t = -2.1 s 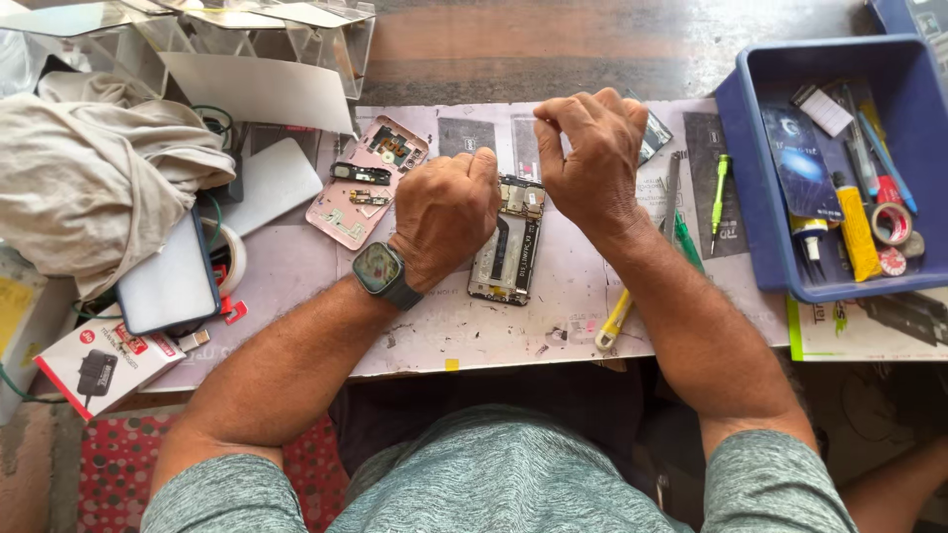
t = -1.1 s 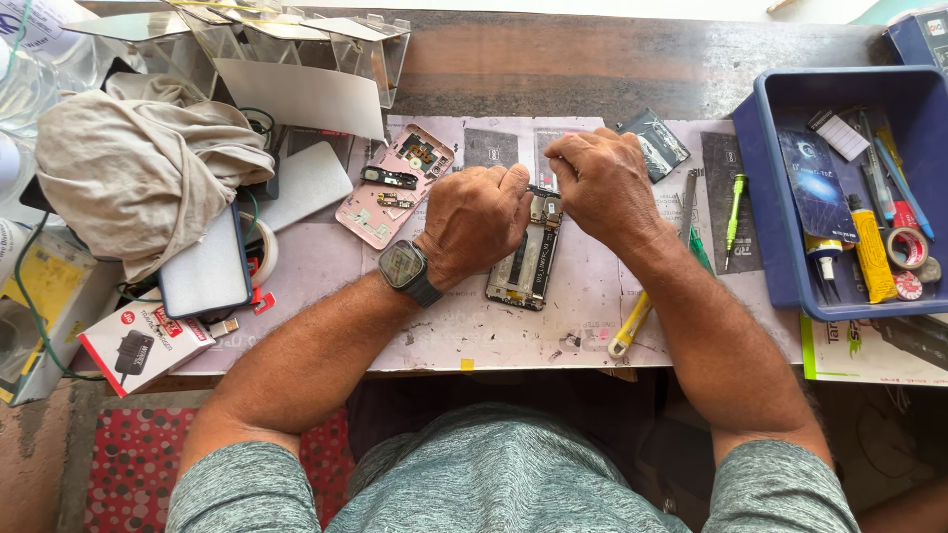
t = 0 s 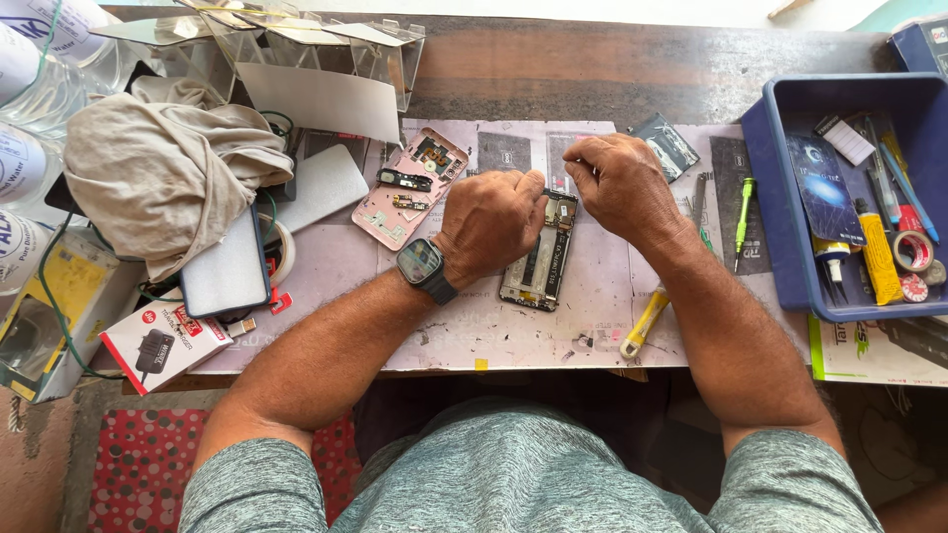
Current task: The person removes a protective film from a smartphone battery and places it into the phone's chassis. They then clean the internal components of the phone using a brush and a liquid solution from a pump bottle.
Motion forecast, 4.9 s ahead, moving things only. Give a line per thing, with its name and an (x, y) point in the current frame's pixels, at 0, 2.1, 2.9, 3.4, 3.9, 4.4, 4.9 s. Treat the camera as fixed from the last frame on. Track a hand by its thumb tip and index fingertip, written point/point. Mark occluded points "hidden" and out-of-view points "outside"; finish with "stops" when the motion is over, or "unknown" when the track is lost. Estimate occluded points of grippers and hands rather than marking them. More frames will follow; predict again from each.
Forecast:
open smartphone chassis: (539, 252) (539, 252) (526, 262) (535, 260) (537, 245) (530, 231) (524, 227)
left hand: (546, 197)/(532, 196) (520, 264)/(501, 238) (498, 327)/(482, 296) (505, 327)/(493, 271) (520, 248)/(517, 217) (520, 252)/(535, 234) (526, 260)/(535, 238)
right hand: (568, 163)/(569, 160) (559, 202)/(571, 199) (549, 217)/(551, 210) (541, 212)/(554, 214) unknown

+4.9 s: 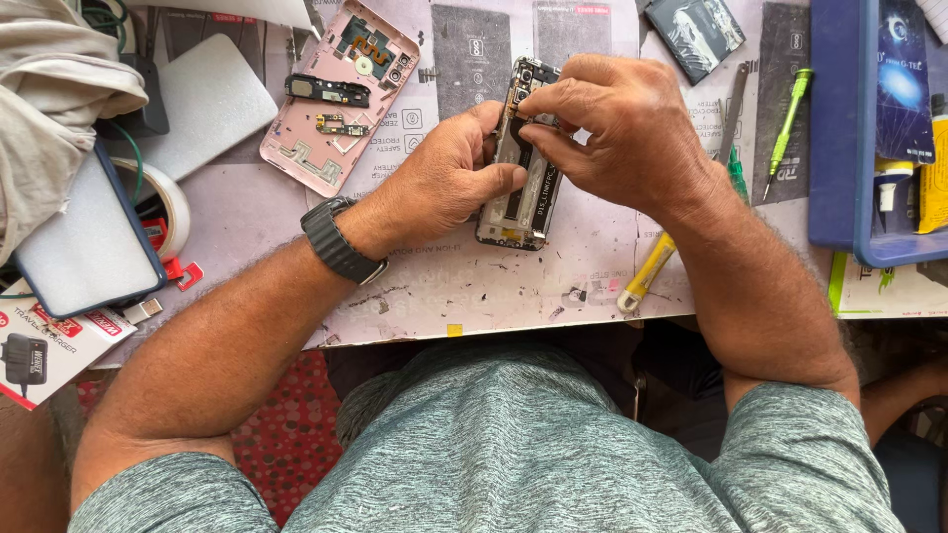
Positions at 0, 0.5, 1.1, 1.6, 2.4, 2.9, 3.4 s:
left hand: (524, 173)/(538, 136) (526, 178)/(536, 143) (523, 179)/(540, 140) (519, 178)/(536, 143) (514, 171)/(535, 113) (513, 170)/(540, 126) (511, 175)/(538, 121)
right hand: (527, 124)/(530, 107) (531, 121)/(535, 120) (537, 129)/(537, 129) (548, 138)/(532, 136) (576, 119)/(615, 97) unknown

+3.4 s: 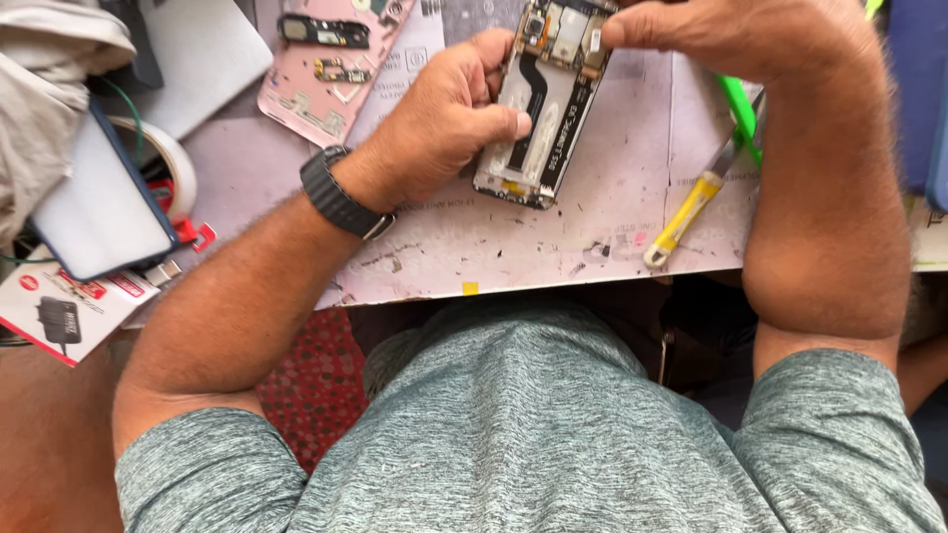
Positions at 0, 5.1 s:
open smartphone chassis: (545, 101) (522, 82)

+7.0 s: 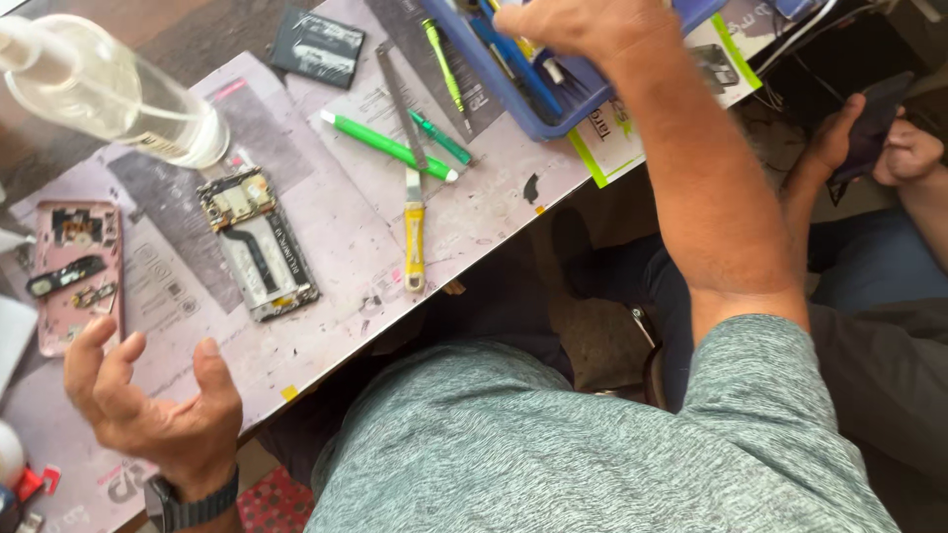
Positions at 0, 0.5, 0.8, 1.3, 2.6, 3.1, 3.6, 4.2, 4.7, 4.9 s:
black phone battery: (318, 47) (318, 47) (318, 47) (318, 47) (318, 47) (318, 47) (318, 47) (347, 43) (270, 280) (177, 375)
blue toothbrush: (501, 52) (501, 52) (498, 36) (381, 168) (386, 111) (400, 71) (346, 133) (267, 212) (192, 287) (107, 392)
flat gray metal file: (401, 107) (401, 107) (401, 107) (401, 107) (389, 129) (387, 153) stops
lime green precision screwdriver: (446, 68) (446, 68) (446, 68) (446, 68) hidden (407, 63) (382, 147) (348, 263) stops
left hand: (200, 346)/(143, 350) (206, 340)/(152, 340) (216, 347)/(161, 349) (223, 372)/(166, 376) (219, 379)/(169, 386) (221, 377)/(176, 381) (228, 384)/(177, 390) (213, 388)/(170, 397) (126, 419)/(82, 409) (134, 419)/(106, 397)
right hand: (517, 34)/(550, 30) (538, 57)/(544, 47) (544, 61)/(557, 49) (459, 179)/(452, 147) (377, 146)/(419, 111) (426, 101)/(449, 80) (381, 175)/(418, 148) (355, 87)/(372, 26) (287, 306)/(285, 274) (195, 378)/(189, 364)

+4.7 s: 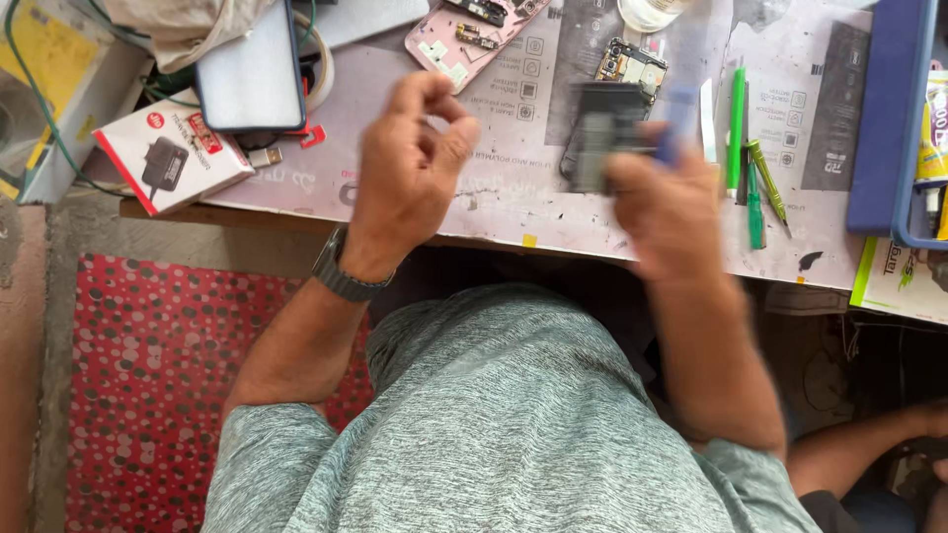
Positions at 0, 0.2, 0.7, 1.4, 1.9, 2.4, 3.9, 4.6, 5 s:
black phone battery: (607, 136) (488, 136) (451, 148) (382, 113) (397, 114) stops
blue toothbrush: (681, 89) (541, 95) (532, 61) (726, 54) (716, 77) (823, 130) (785, 124) (771, 112) (852, 89)
yellow-handled knife: (708, 126) (708, 126) (708, 126) (708, 126) (708, 126) (708, 126) (708, 126) (806, 197) (868, 216)
green pen-shaped tool with white tips: (735, 129) (735, 129) (735, 129) (735, 129) (735, 129) (735, 129) (735, 129) (753, 157) (779, 108)
dark green screwdriver: (754, 207) (754, 207) (754, 207) (754, 207) (754, 207) (754, 207) (754, 207) (814, 193) (871, 198)
left hand: (473, 128)/(453, 90) (457, 134)/(452, 99) (399, 88)/(489, 142) (421, 141)/(353, 97) (389, 123)/(372, 91) (430, 157)/(419, 123) (722, 177)/(702, 156) (735, 197)/(703, 168) (651, 146)/(624, 118)
right hand: (625, 165)/(638, 143) (521, 150)/(521, 136) (482, 141)/(504, 97) (698, 90)/(679, 101) (695, 116)/(674, 128) (775, 144)/(798, 138) (762, 157)/(781, 149) (756, 151)/(770, 151) (826, 126)/(816, 125)

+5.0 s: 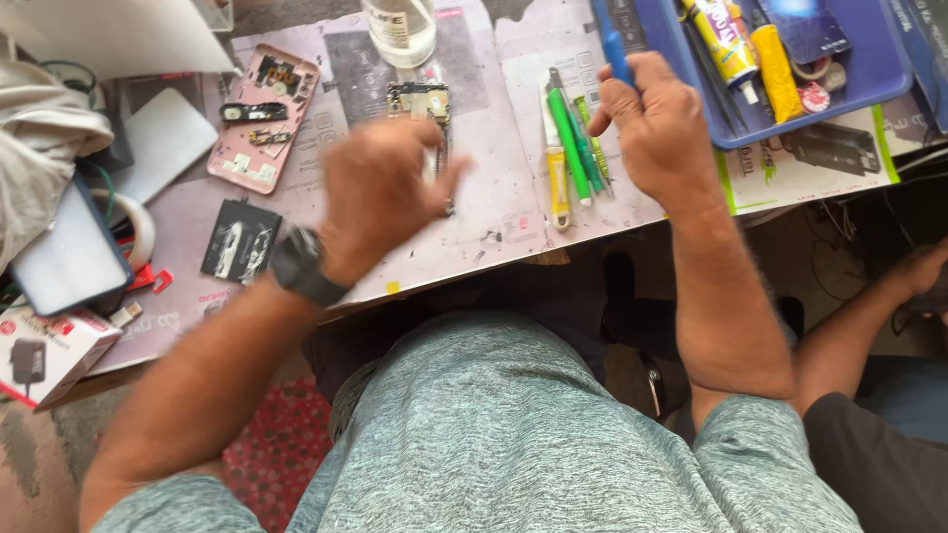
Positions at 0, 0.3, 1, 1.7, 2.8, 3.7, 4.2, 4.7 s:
open smartphone chassis: (422, 133) (422, 133) (438, 157) (468, 158) stops
blue toothbrush: (612, 41) (517, 98) (514, 113) (534, 54) outside (440, 1) outside (561, 119)
clear pump bottle: (400, 27) (400, 27) (400, 27) (400, 27) outside outside outside (393, 65)
left hand: (467, 167)/(432, 153) (343, 6)/(307, 22) (424, 208)/(422, 156) outside outside outside outside (392, 116)/(369, 103)
right hand: (608, 83)/(606, 83) (524, 141)/(546, 122) (524, 149)/(541, 131) (535, 113)/(516, 110) (469, 61)/outside (450, 71)/(447, 7) (491, 36)/outside (584, 140)/(590, 139)

